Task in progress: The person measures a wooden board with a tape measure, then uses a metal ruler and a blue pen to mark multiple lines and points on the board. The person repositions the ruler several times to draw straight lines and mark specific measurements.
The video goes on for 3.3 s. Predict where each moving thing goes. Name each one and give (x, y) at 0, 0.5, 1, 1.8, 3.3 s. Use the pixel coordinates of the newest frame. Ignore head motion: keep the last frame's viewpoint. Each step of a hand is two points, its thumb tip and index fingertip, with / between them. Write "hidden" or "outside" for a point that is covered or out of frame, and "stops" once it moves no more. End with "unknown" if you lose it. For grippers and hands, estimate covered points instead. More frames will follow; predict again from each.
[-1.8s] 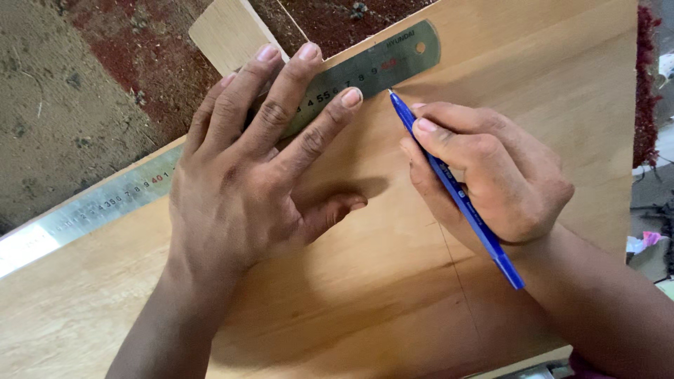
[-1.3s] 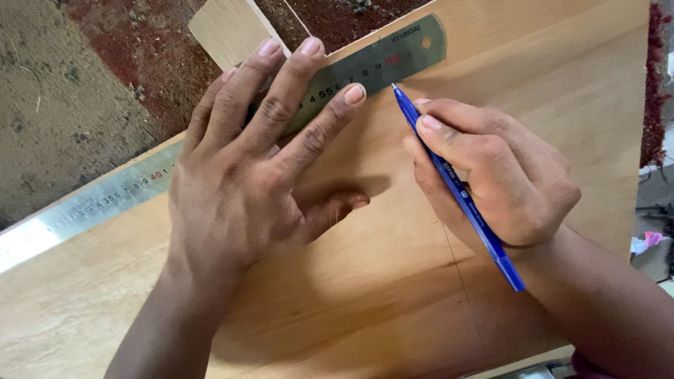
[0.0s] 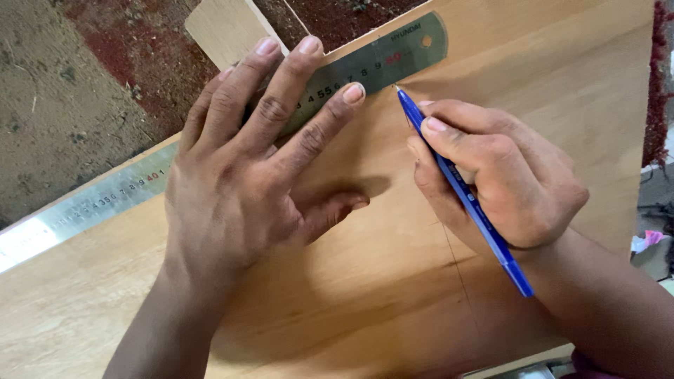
metal ruler: (118, 192) (94, 215) (133, 274) (222, 320) (360, 218)
blue pen: (463, 192) (532, 167) (429, 266) (410, 322) (507, 360)
left hand: (364, 203)/(355, 91) (361, 192)/(343, 85) (264, 188)/(122, 138) (207, 226)/(77, 191) (372, 227)/(296, 158)
right hand: (414, 128)/(435, 124) (455, 104)/(467, 75) (416, 264)/(426, 244) (401, 322)/(398, 327) (480, 326)/(503, 331)

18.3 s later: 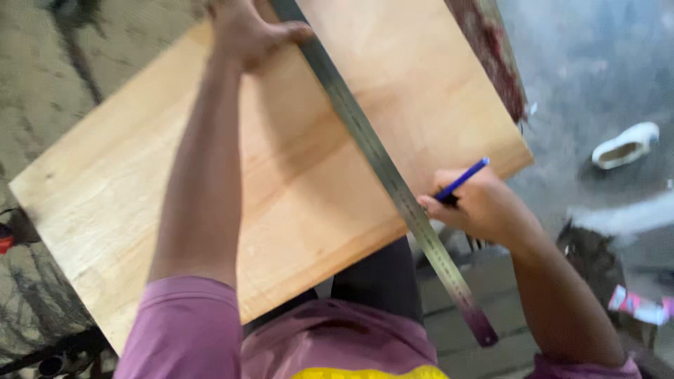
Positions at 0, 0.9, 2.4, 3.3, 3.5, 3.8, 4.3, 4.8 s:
metal ruler: hidden (366, 118) (379, 173) (386, 185) (386, 185) (385, 181) (468, 148) (580, 160)
blue pen: (459, 182) (432, 223) (479, 217) (475, 214) (478, 224) (520, 265) (549, 327) (587, 241)
right hand: (420, 203)/(445, 201) (413, 210)/(408, 197) (425, 215)/(443, 216) (424, 214)/(444, 214) (427, 222)/(446, 220) (463, 252)/(471, 247) (501, 296)/(526, 283) (561, 214)/(569, 209)

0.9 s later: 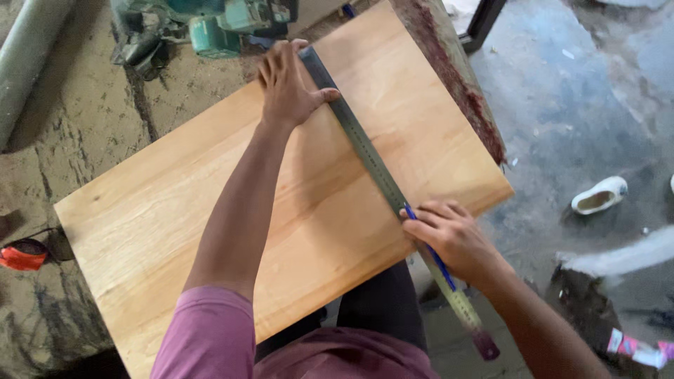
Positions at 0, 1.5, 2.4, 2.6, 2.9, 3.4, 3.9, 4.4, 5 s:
metal ruler: (374, 163) (384, 208) (390, 218) (390, 218) (390, 215) (457, 189) (545, 198) (561, 185) (506, 184)
blue pen: (431, 248) (469, 245) (466, 242) (469, 251) (507, 286) (537, 345) (559, 266) (566, 273) (521, 254)
large wooden board: (290, 189) (290, 189) (290, 189) (290, 189) (290, 189) (290, 189) (286, 200) (264, 199) (255, 194)
left hand: (339, 94)/(304, 44) (389, 287)/(401, 232) (391, 288)/(400, 233) (392, 287)/(400, 233) (394, 282)/(401, 232) (377, 322)/(359, 257) (268, 348)/(281, 332) (211, 330)/(215, 322) (181, 322)/(198, 319)
right hand: (415, 238)/(410, 226) (424, 243)/(440, 244) (423, 242)/(440, 243) (426, 249)/(442, 247) (458, 276)/(464, 271) (494, 318)/(514, 306) (535, 243)/(542, 240) (545, 243)/(547, 239) (500, 234)/(504, 228)

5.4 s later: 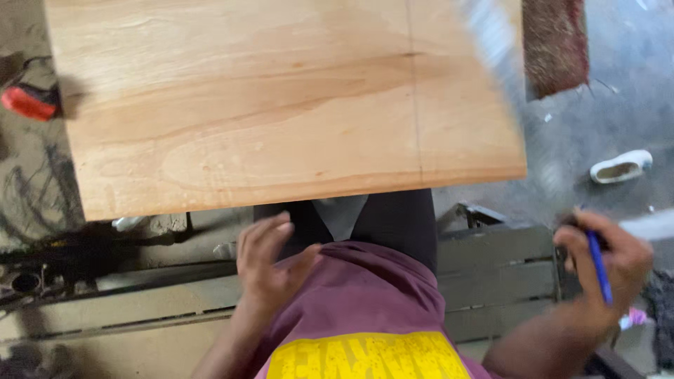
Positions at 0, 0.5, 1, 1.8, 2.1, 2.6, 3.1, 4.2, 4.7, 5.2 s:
metal ruler: (511, 95) (304, 187) (256, 152) (238, 182) (271, 210) (268, 214) (270, 216) (271, 221) (281, 211) (274, 216)
blue pen: (598, 263) (471, 187) (399, 153) (381, 186) (479, 241) (441, 232) (437, 236) (439, 240) (448, 232) (447, 242)
left hand: (307, 248)/(285, 231) (266, 196)/(253, 169) (180, 189)/(151, 176) (101, 200)/(90, 199) (95, 230)/(83, 218) (56, 238)/(54, 238) (61, 241)/(69, 236) (50, 245)/(51, 245) (73, 226)/(58, 228) (77, 234)/(79, 221)
right hand: (557, 226)/(568, 213) (440, 192)/(435, 158) (387, 157)/(379, 130) (374, 179)/(361, 160) (449, 221)/(470, 205) (417, 219)/(426, 205) (416, 221)/(422, 215) (428, 215)/(424, 221) (433, 209)/(439, 208) (436, 217)/(444, 218)

